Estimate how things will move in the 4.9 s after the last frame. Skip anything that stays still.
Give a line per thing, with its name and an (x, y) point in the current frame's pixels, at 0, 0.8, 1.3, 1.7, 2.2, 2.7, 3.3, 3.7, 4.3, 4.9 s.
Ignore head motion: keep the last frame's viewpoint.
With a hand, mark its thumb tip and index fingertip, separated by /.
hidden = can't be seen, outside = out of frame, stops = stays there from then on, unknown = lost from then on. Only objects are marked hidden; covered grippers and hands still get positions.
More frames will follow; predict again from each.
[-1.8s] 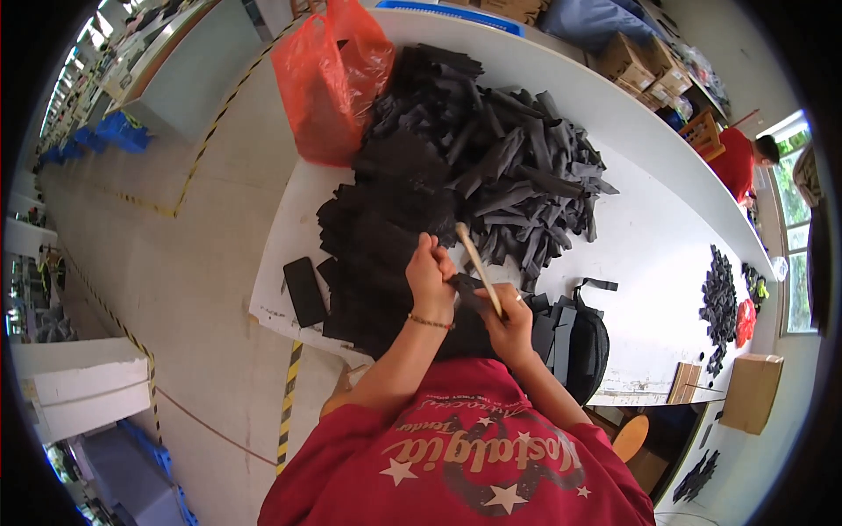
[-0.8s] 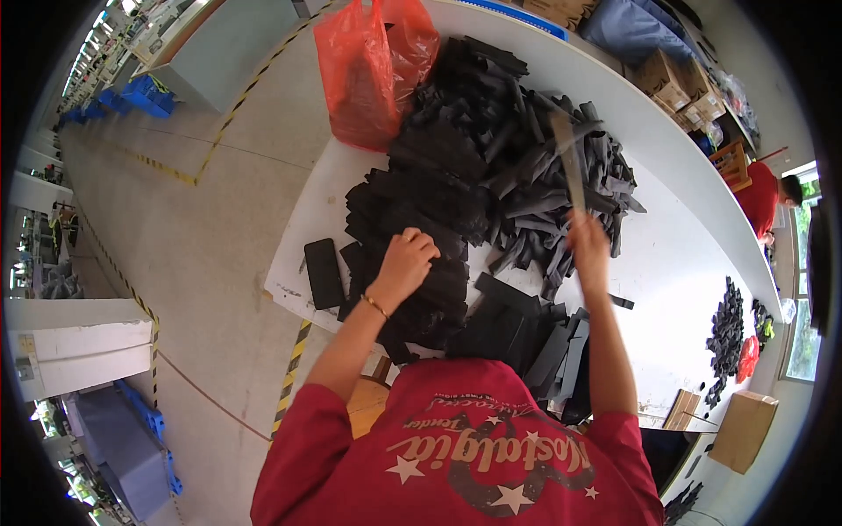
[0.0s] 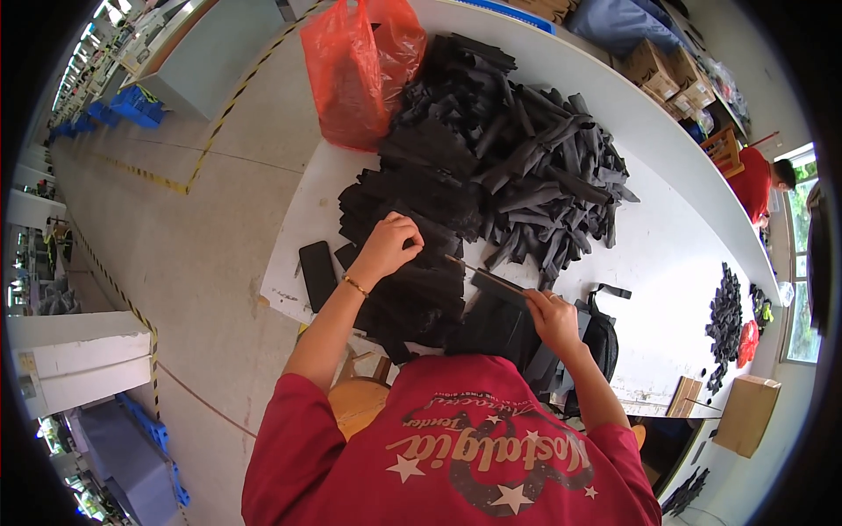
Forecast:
wooden stick: (495, 279) (439, 266) (447, 233) (459, 252) (469, 350) (480, 213) (662, 143) (507, 287) (457, 281) (454, 258)
black fabric sleeve: (424, 246) (435, 263) (446, 241) (453, 246) (387, 247) (468, 258) (598, 148) hidden hidden hidden
black fabric sleeve: hidden hidden hidden hidden hidden hidden hidden (430, 273) (460, 280) (450, 256)
left hand: (419, 247)/(416, 246) (433, 240)/(416, 214) (457, 251)/(459, 243) (461, 250)/(463, 243) (337, 197)/(344, 218) (440, 218)/(445, 214) (462, 300)/(460, 298) (442, 285)/(440, 278) (468, 276)/(459, 250) (450, 271)/(464, 268)
right hand: (530, 303)/(529, 294) (470, 298)/(465, 284) (471, 284)/(475, 265) (473, 298)/(475, 285) (498, 373)/(498, 366) (478, 257)/(480, 256) (645, 147)/(643, 147) (549, 306)/(544, 294) (482, 309)/(476, 296) (469, 302)/(473, 281)

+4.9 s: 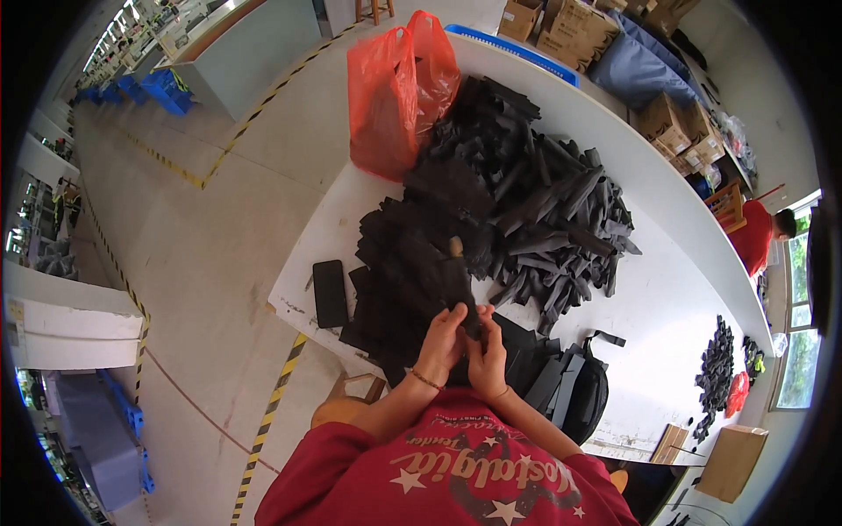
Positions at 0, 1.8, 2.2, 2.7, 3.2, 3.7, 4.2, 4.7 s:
wooden stick: (464, 292) (466, 337) (468, 346) (473, 345) (455, 367) (449, 369) (528, 288) (530, 286)
black fabric sleeve: (460, 289) (447, 293) (443, 291) (445, 291) (400, 310) (418, 344) (485, 367) (495, 342)
left hand: (460, 303)/(473, 302) (444, 276)/(457, 291) (431, 264)/(446, 279) (438, 272)/(452, 287) (342, 265)/(359, 276) (361, 299)/(378, 311) (458, 374)/(461, 354) (486, 332)/(491, 340)
right hand: (473, 334)/(479, 315) (480, 367)/(476, 369) (490, 381)/(487, 382) (486, 373)/(485, 376) (492, 393)/(490, 399) (445, 378)/(445, 374) (470, 382)/(489, 354) (505, 340)/(505, 339)

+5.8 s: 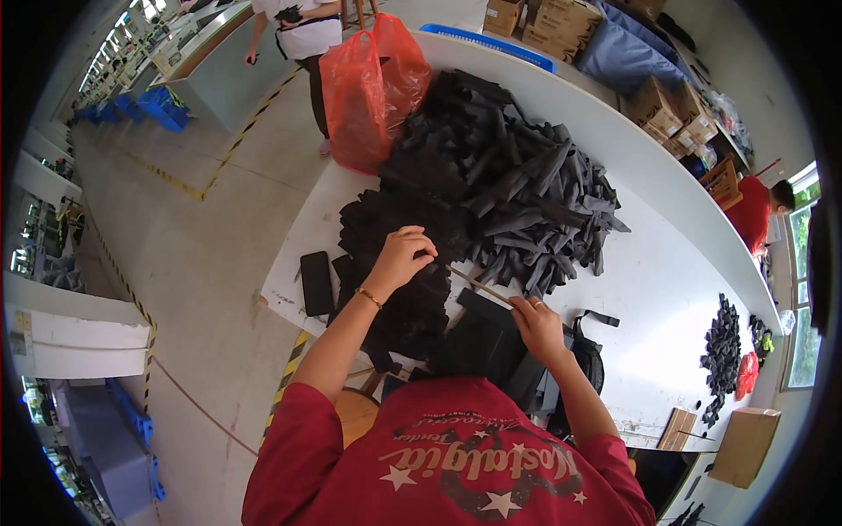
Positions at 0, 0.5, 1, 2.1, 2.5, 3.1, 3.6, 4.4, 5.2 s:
wooden stick: (482, 285) (435, 277) (453, 336) (636, 200) (567, 246) (480, 297) (477, 286) (448, 280) (447, 344)
black fabric sleeve: (428, 254) (435, 280) (416, 284) (535, 250) hidden hidden hidden hidden hidden
black fabric sleeve: hidden hidden hidden hidden hidden hidden (422, 254) (443, 276) (405, 292)
left hand: (433, 260)/(432, 256) (439, 271)/(446, 264) (408, 250)/(418, 249) (496, 321)/(494, 339) (409, 267)/(412, 262) (412, 259)/(417, 254) (416, 252)/(422, 249) (464, 297)/(472, 281) (396, 255)/(407, 254)
right hand: (516, 312)/(514, 299) (460, 323)/(457, 305) (476, 369)/(475, 370) (583, 209)/(572, 218) (562, 215)/(567, 205) (515, 321)/(514, 311) (514, 310)/(513, 301) (480, 313)/(479, 300) (478, 375)/(480, 379)

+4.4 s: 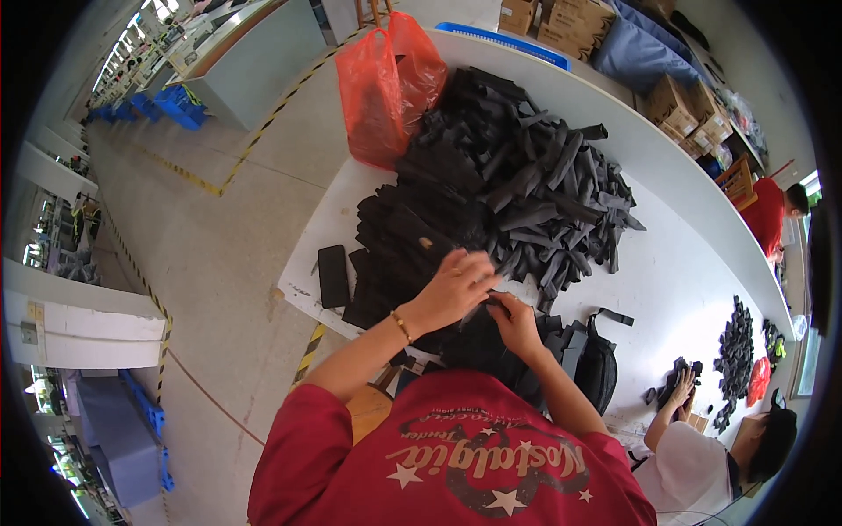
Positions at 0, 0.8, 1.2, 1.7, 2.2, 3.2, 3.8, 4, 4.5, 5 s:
wooden stick: (463, 274) (461, 338) (501, 267) (531, 247) (524, 222) (666, 149) (565, 128) (571, 129) (599, 128) (521, 203)
black fabric sleeve: (458, 270) (420, 285) (468, 292) (484, 293) (514, 297) (605, 188) hidden hidden hidden hidden
left hand: (478, 290)/(486, 274) (411, 248)/(422, 247) (432, 252)/(444, 252) (447, 254)/(459, 258) (514, 296)/(515, 314) (543, 203)/(539, 196) (543, 175)/(545, 166) (538, 176)/(540, 169) (534, 169)/(527, 159) (484, 262)/(487, 257)
right hand: (494, 307)/(493, 294) (491, 369)/(493, 374) (482, 306)/(487, 302) (503, 296)/(505, 296) (526, 272)/(532, 276) (636, 179)/(635, 182) (561, 162)/(558, 165) (560, 160)/(559, 168) (571, 155)/(572, 164) (554, 220)/(547, 198)

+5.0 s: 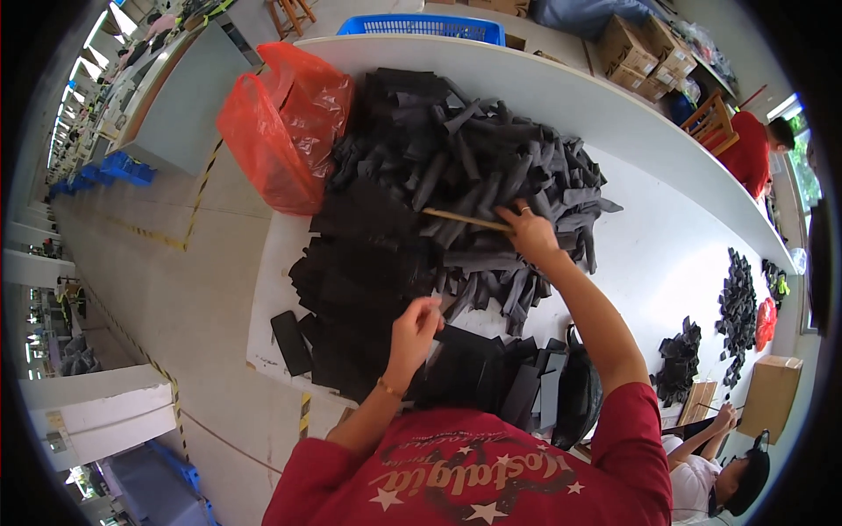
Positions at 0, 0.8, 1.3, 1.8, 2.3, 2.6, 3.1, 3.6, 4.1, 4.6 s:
wooden stick: (470, 220) (473, 293) (446, 334) (431, 335) (389, 333) (395, 338) (403, 349) (442, 381) (457, 414) (462, 273)
black fabric sleeve: hidden hidden (382, 304) (398, 333) (389, 339) (394, 344) (396, 353) (396, 346) (394, 367) (426, 353)
left hand: (433, 311)/(436, 303) (371, 344)/(367, 337) (380, 311)/(375, 305) (414, 341)/(414, 332) (383, 331)/(391, 318) (386, 336)/(396, 322) (388, 336)/(397, 322) (372, 325)/(393, 313) (330, 315)/(346, 326) (374, 322)/(389, 332)
right hand: (512, 232)/(499, 207) (513, 321)/(514, 307) (491, 363)/(487, 352) (459, 351)/(454, 338) (423, 374)/(422, 368) (428, 381)/(424, 376) (436, 388)/(423, 387) (475, 415)/(467, 414) (493, 442)/(496, 442) (443, 338)/(440, 335)

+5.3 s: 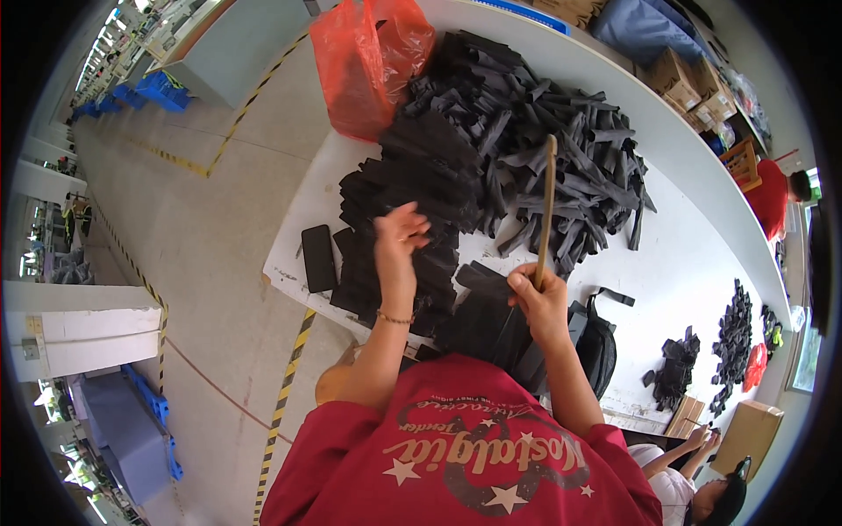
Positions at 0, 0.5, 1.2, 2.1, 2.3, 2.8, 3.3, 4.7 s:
wooden stick: (546, 210) (516, 189) (531, 203) (495, 246) (497, 246) (446, 258) (458, 303) (499, 229)
black fabric sleeve: (484, 280) (496, 281) (518, 265) hidden hidden hidden hidden hidden
black fabric sleeve: hidden hidden hidden (441, 205) (446, 210) (452, 262) (437, 271) (500, 289)
left hand: (404, 228)/(417, 222) (482, 269)/(478, 263) (407, 224)/(414, 234) (441, 201)/(439, 199) (450, 207)/(448, 206) (435, 238)/(441, 222) (428, 234)/(433, 236) (513, 286)/(512, 282)
right hand: (512, 275)/(511, 279) (505, 260)/(509, 260) (525, 264)/(529, 262) (530, 281)/(529, 271) (529, 276)/(528, 267) (481, 298)/(474, 286) (477, 331)/(473, 328) (511, 273)/(510, 271)

